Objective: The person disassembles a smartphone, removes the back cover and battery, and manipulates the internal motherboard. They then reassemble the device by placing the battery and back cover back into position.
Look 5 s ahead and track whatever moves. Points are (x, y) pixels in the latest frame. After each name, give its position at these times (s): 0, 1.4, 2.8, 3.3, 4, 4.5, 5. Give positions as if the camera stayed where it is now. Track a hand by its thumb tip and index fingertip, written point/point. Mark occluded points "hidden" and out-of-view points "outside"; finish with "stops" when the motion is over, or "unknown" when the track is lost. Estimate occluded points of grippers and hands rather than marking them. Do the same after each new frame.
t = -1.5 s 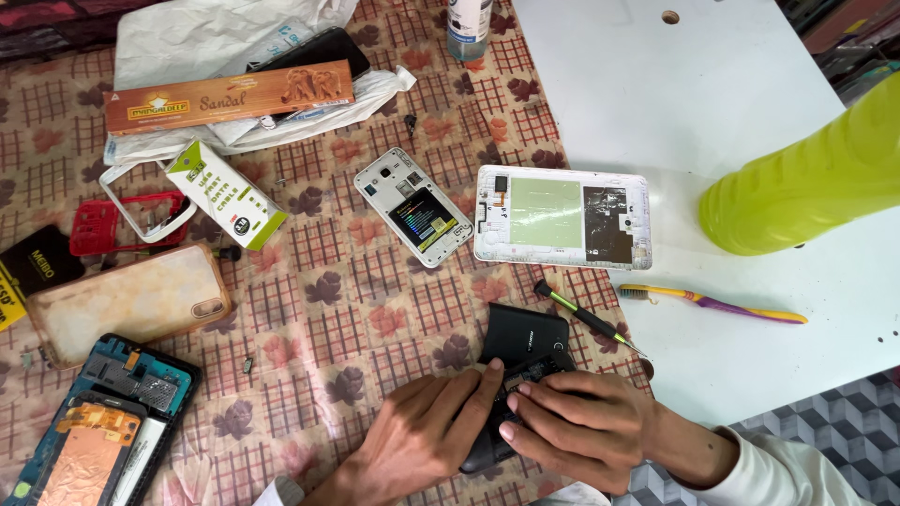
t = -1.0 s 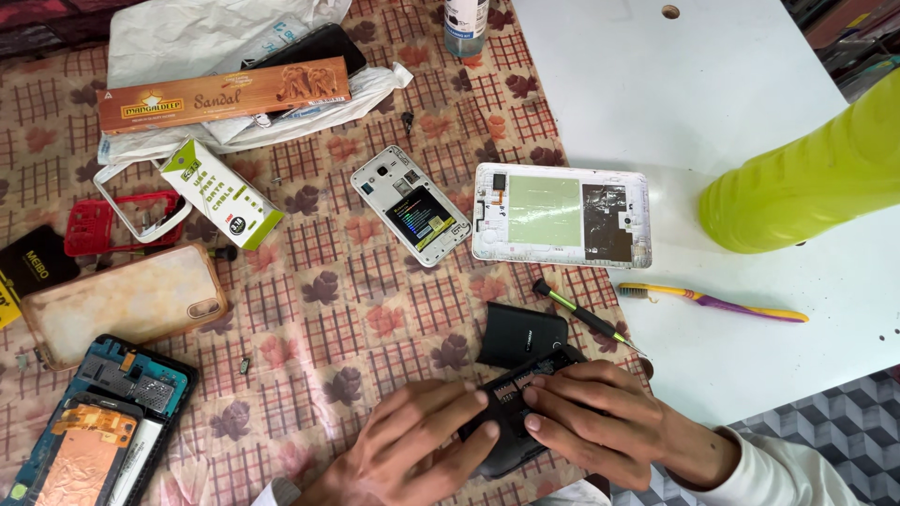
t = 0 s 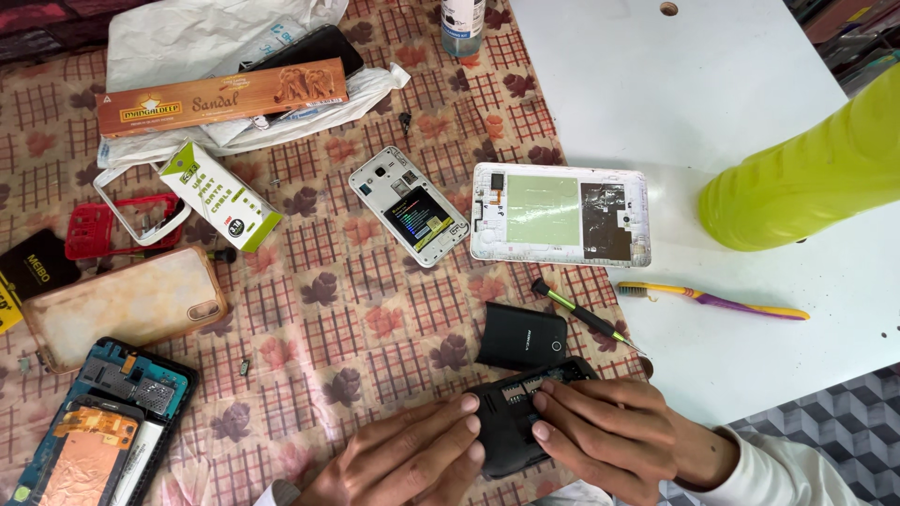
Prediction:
black phone body with blue circuit board: (526, 417) (509, 416) (516, 388) (498, 362) (493, 351) (488, 360) (492, 365)
black plastic phone midframe: (526, 417) (509, 416) (516, 388) (498, 362) (493, 351) (488, 360) (492, 365)
left hand: (469, 457)/(473, 453) (467, 421)/(477, 401) (460, 367)/(487, 390) (444, 356)/(477, 345) (419, 337)/(462, 329) (428, 344)/(466, 344) (452, 400)/(470, 332)
right hand: (553, 430)/(541, 417) (525, 412)/(504, 396) (529, 404)/(507, 379) (497, 411)/(482, 364) (493, 394)/(477, 338) (492, 405)/(473, 350) (495, 412)/(479, 350)

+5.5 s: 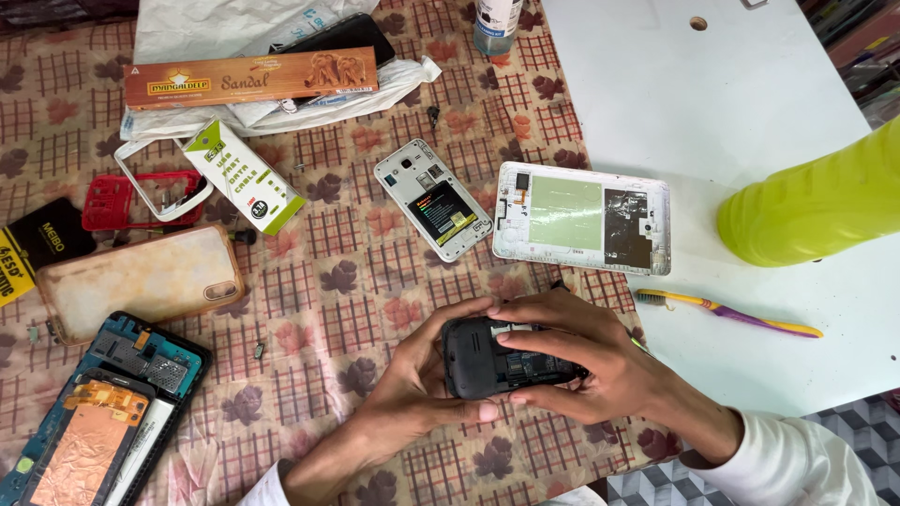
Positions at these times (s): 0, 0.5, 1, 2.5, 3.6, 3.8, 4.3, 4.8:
black phone body with blue circuit board: (512, 356) (508, 353) (503, 359) (500, 355) (483, 325) (485, 324) (490, 315) (494, 324)
black plastic phone midframe: (512, 356) (508, 353) (503, 359) (500, 352) (483, 325) (485, 324) (490, 315) (494, 321)
left hand: (492, 419)/(487, 311) (492, 384)/(496, 315) (486, 379)/(485, 317) (471, 376)/(478, 344) (465, 349)/(462, 313) (470, 353)/(462, 313) (464, 342)/(464, 299) (462, 357)/(459, 329)
right hand: (515, 403)/(502, 338) (507, 403)/(495, 363) (506, 401)/(496, 370) (564, 340)/(535, 315) (534, 336)/(515, 271) (538, 320)/(517, 274) (541, 310)/(523, 266) (538, 337)/(525, 295)

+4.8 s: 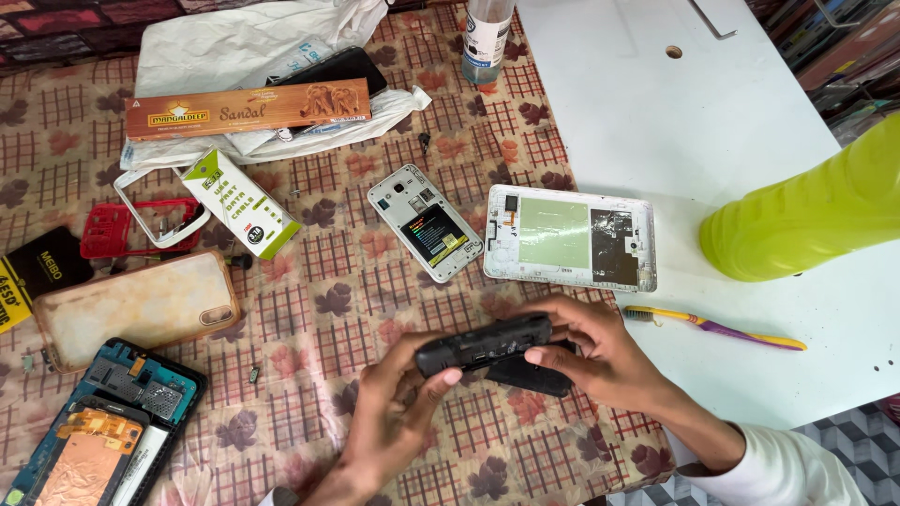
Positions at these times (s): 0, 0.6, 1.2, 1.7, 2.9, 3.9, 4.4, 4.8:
black phone body with blue circuit board: (484, 346) (503, 388) (482, 358) (479, 359) (489, 398) (502, 419) (497, 399) (480, 373)
black plastic phone midframe: (484, 343) (503, 384) (482, 358) (479, 359) (489, 398) (503, 419) (498, 399) (481, 371)
left hand: (453, 379)/(450, 351) (456, 403)/(472, 376) (456, 377)/(452, 354) (450, 369)/(449, 350) (461, 404)/(468, 378) (470, 429)/(481, 403) (476, 415)/(483, 400) (447, 429)/(468, 391)
right hand: (527, 358)/(514, 317) (526, 395)/(519, 362) (500, 385)/(500, 328) (511, 379)/(500, 339) (529, 389)/(519, 375) (521, 419)/(513, 402) (511, 410)/(505, 394) (498, 401)/(489, 383)

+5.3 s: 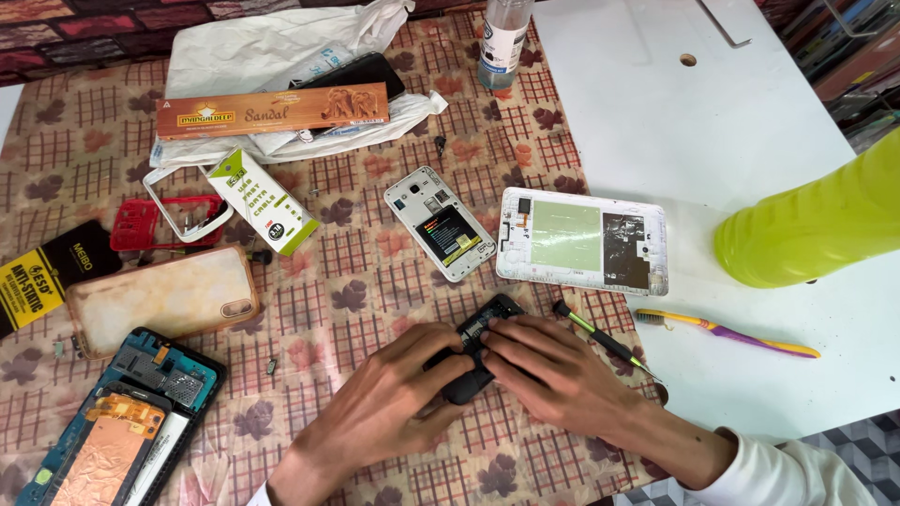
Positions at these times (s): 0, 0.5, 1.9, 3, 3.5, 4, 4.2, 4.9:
black phone body with blue circuit board: (471, 351) (479, 361) (466, 367) (462, 383) (466, 385) (475, 381) (480, 382) (471, 383)
black plastic phone midframe: (471, 347) (470, 328) (424, 303) stops
black phone back cover: (556, 331) (556, 331) (556, 331) (556, 331) (535, 348) (546, 316) (553, 311) (553, 311)
left hand: (456, 404)/(466, 370) (449, 378)/(451, 341) (452, 416)/(458, 351) (446, 427)/(461, 365) (442, 433)/(454, 371) (460, 426)/(463, 373) (464, 430)/(469, 375) (439, 441)/(449, 375)
right hand: (504, 381)/(488, 357) (501, 379)/(505, 348) (502, 398)/(488, 344) (514, 405)/(508, 376) (539, 398)/(518, 347) (544, 375)/(531, 345) (526, 428)/(510, 375) (522, 422)/(503, 379)

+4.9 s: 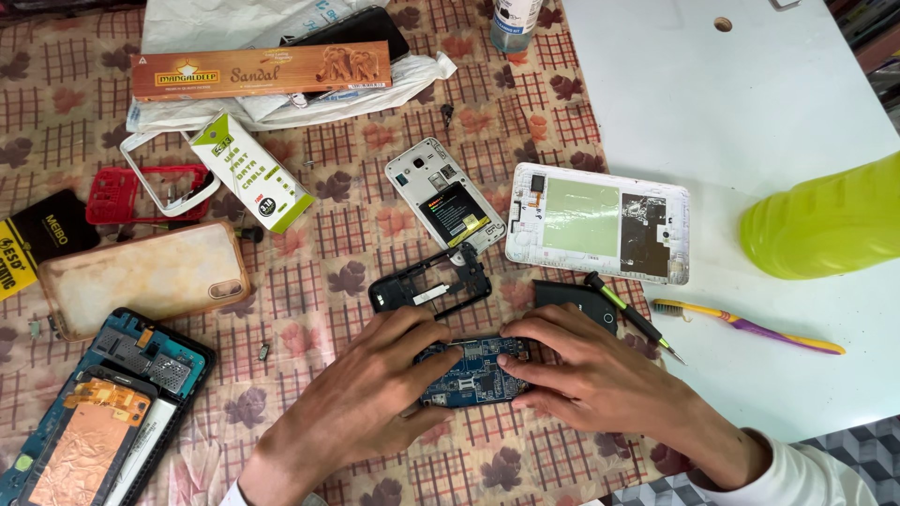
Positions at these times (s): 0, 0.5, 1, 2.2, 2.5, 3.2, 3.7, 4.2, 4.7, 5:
black phone body with blue circuit board: (474, 371) (472, 373) (477, 371) (485, 371) (481, 373) (483, 369) (491, 368) (491, 369) (496, 370) (500, 368)
left hand: (440, 429)/(451, 362) (444, 421)/(454, 367) (447, 420)/(454, 376) (456, 407)/(463, 383) (442, 410)/(457, 382) (433, 395)/(471, 376) (434, 409)/(455, 404) (466, 416)/(465, 389) (460, 410)/(463, 391) (447, 400)/(464, 391)
right hand: (525, 411)/(507, 367) (522, 405)/(502, 370) (527, 400)/(507, 367) (541, 384)/(525, 363) (524, 403)/(509, 388) (520, 402)/(515, 384) (513, 385)/(513, 360) (511, 366)/(511, 357) (524, 330)/(531, 318) (535, 323)/(527, 317)

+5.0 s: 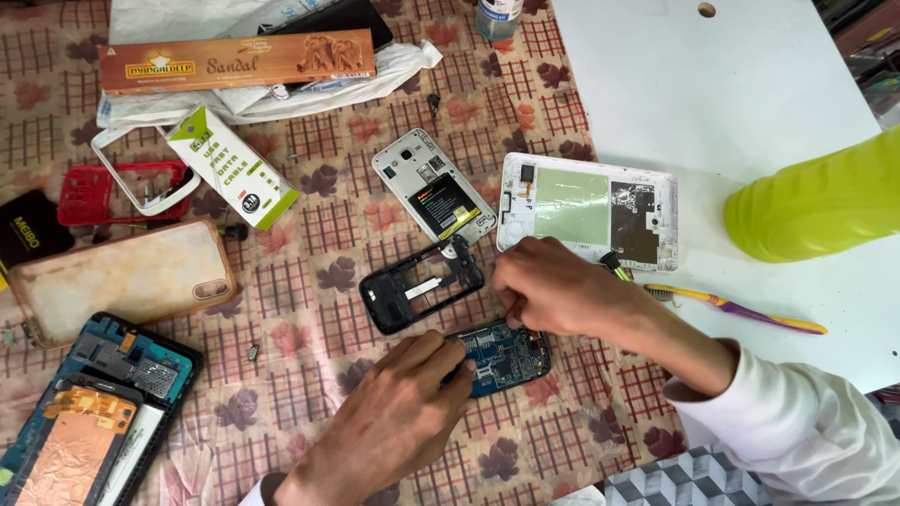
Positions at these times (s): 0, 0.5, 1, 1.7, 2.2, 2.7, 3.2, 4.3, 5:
black phone body with blue circuit board: (492, 358) (496, 357) (493, 361) (487, 363) (483, 364) (472, 370) (472, 373) (487, 362) (496, 362)
left hand: (440, 391)/(456, 383) (458, 396)/(459, 382) (464, 409)/(460, 390) (467, 417)/(455, 389) (443, 412)/(451, 396) (432, 404)/(447, 396) (449, 422)/(449, 400) (456, 407)/(463, 378) (446, 399)/(480, 380)
right hand: (526, 313)/(518, 307) (517, 311)/(510, 299) (515, 363)/(480, 302) (520, 365)/(476, 312) (513, 379)/(493, 337) (480, 381)/(464, 315) (484, 382)/(467, 316) (513, 368)/(467, 300) (531, 406)/(480, 309)

